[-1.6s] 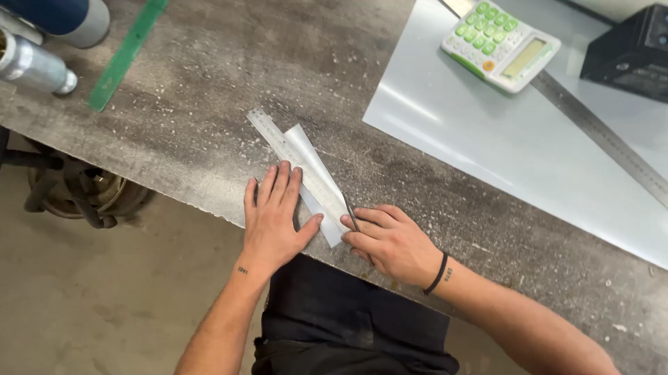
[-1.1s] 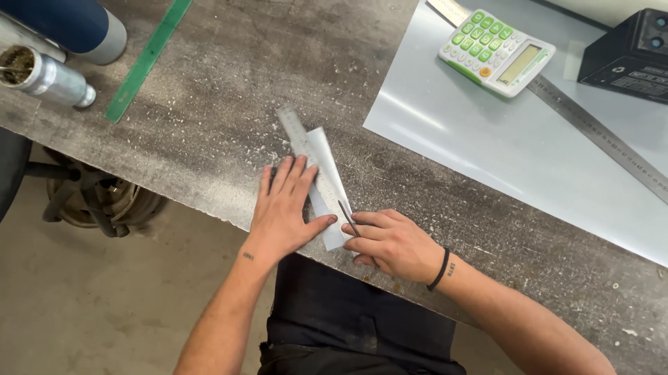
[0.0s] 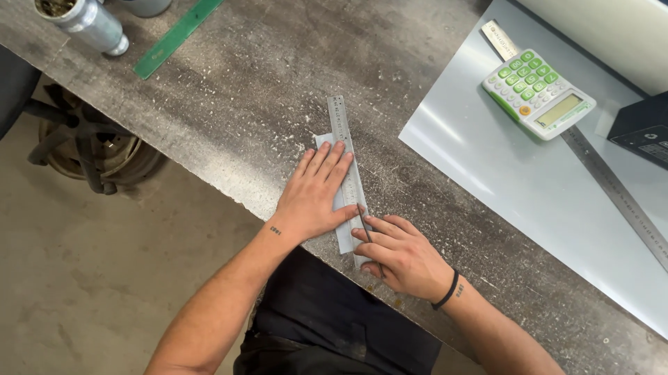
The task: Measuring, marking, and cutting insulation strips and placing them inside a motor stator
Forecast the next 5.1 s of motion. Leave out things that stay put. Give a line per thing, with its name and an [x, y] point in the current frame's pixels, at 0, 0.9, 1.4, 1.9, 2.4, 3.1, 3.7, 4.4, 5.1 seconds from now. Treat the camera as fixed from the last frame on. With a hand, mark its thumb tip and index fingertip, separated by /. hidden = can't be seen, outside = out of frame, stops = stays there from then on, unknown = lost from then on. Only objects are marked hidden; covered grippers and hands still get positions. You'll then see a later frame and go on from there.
long dark nail scribe: [364, 225] [372, 223] [379, 214] [376, 178] [419, 197] [381, 116] [376, 118] stops
right hand: [358, 270]/[358, 252] [366, 266]/[362, 245] [372, 252]/[366, 229] [369, 209]/[368, 187] [406, 191]/[403, 191] [356, 120]/[364, 119] [350, 122]/[358, 122] stops

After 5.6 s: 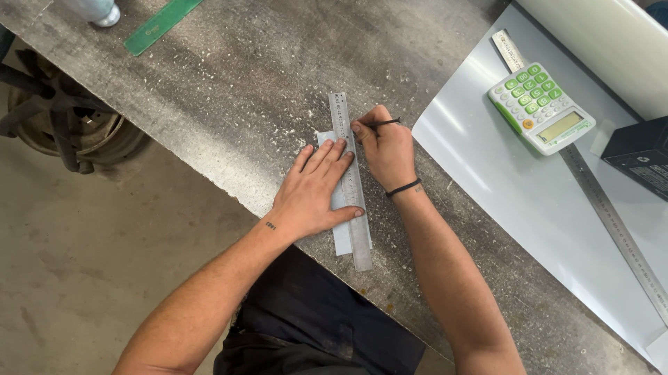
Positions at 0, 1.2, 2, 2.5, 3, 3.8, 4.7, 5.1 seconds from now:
long dark nail scribe: [378, 124] [377, 126] [376, 126] [376, 126] [376, 127] [376, 138] [405, 260] [406, 270]
right hand: [353, 122]/[359, 123] [351, 124]/[357, 126] [353, 125]/[359, 126] [352, 124]/[359, 125] [353, 125]/[358, 126] [352, 134]/[360, 133] [375, 250]/[380, 251] [377, 259]/[383, 259]

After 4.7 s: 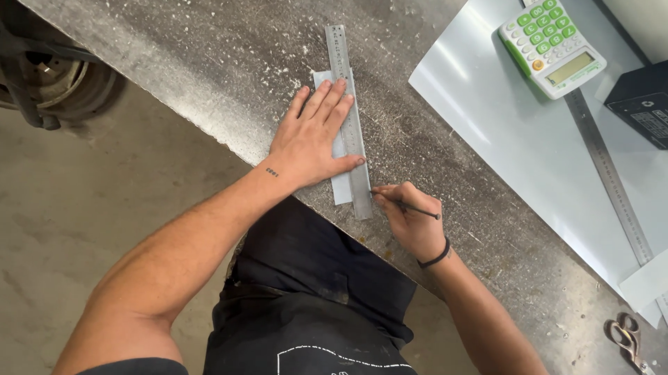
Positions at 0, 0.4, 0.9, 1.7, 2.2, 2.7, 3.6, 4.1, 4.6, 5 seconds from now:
short steel ruler: [351, 125] [350, 124] [353, 147] [358, 165] [336, 151] [340, 140] [337, 129] stops
pale insulation strip: [339, 141] [339, 141] [338, 156] [317, 124] [323, 133] stops
long dark nail scribe: [407, 205] [408, 215] [383, 256] [378, 272] [360, 253] [359, 228] [363, 232] [373, 196] [407, 198] [410, 191]
left hand: [367, 161]/[349, 97] [365, 161]/[349, 95] [357, 164]/[345, 110] [309, 169]/[316, 138] [337, 185]/[327, 143] [350, 166]/[342, 118] [345, 137]/[333, 81] [351, 154]/[336, 79] stops
right hand: [376, 196]/[381, 197] [379, 205]/[384, 204] [368, 236]/[364, 220] [362, 259]/[365, 240] [342, 241]/[344, 222] [337, 220]/[339, 204] [340, 227]/[341, 209] [360, 210]/[350, 192] [376, 189]/[367, 177] [382, 184]/[371, 175]

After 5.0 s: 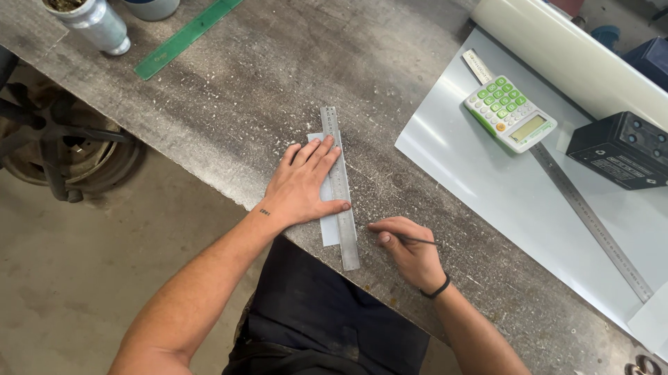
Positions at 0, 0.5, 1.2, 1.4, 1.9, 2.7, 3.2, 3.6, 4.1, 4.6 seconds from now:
long dark nail scribe: [405, 237] [406, 232] [404, 238] [394, 201] [368, 123] [365, 127] [364, 127] [363, 128] [361, 130] [358, 135]
right hand: [380, 232]/[369, 225] [378, 230]/[372, 224] [382, 226]/[370, 218] [374, 197]/[367, 192] [349, 122]/[351, 124] [344, 126]/[348, 128] [343, 126]/[347, 127] [342, 125]/[346, 128] [339, 127]/[343, 129] [337, 131]/[342, 132]

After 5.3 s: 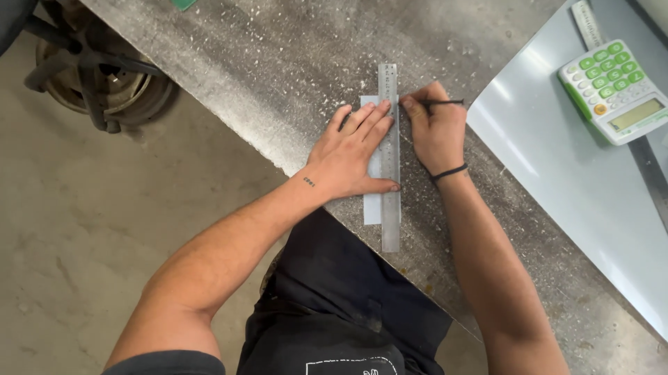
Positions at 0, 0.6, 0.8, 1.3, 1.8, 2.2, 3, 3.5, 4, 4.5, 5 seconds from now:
long dark nail scribe: [432, 102] [429, 98] [426, 106] [432, 175] [418, 170] [418, 95] [435, 211] [428, 196] [430, 154] [435, 229] [432, 238]
right hand: [406, 102]/[409, 102] [403, 91]/[405, 93] [401, 96]/[405, 98] [409, 164]/[408, 169] [403, 176]/[407, 176] [403, 104]/[408, 108] [407, 212]/[409, 212] [400, 203]/[405, 205] [403, 161]/[408, 163] [405, 222]/[408, 224] [403, 220]/[405, 227]

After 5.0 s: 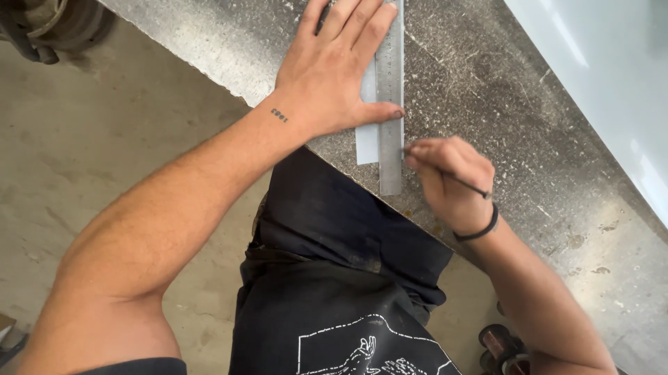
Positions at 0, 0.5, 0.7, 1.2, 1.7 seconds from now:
short steel ruler: [390, 73] [395, 69] [393, 72] [393, 67] [400, 38]
long dark nail scribe: [449, 175] [443, 139] [445, 102] [413, 212] [494, 115]
left hand: [402, 115]/[390, 1] [407, 116]/[395, 2] [401, 115]/[392, 6] [402, 111]/[392, 7] [349, 136]/[340, 74]
right hand: [411, 153]/[413, 162] [411, 149]/[417, 151] [407, 120]/[416, 122] [403, 201]/[392, 190] [475, 107]/[491, 73]

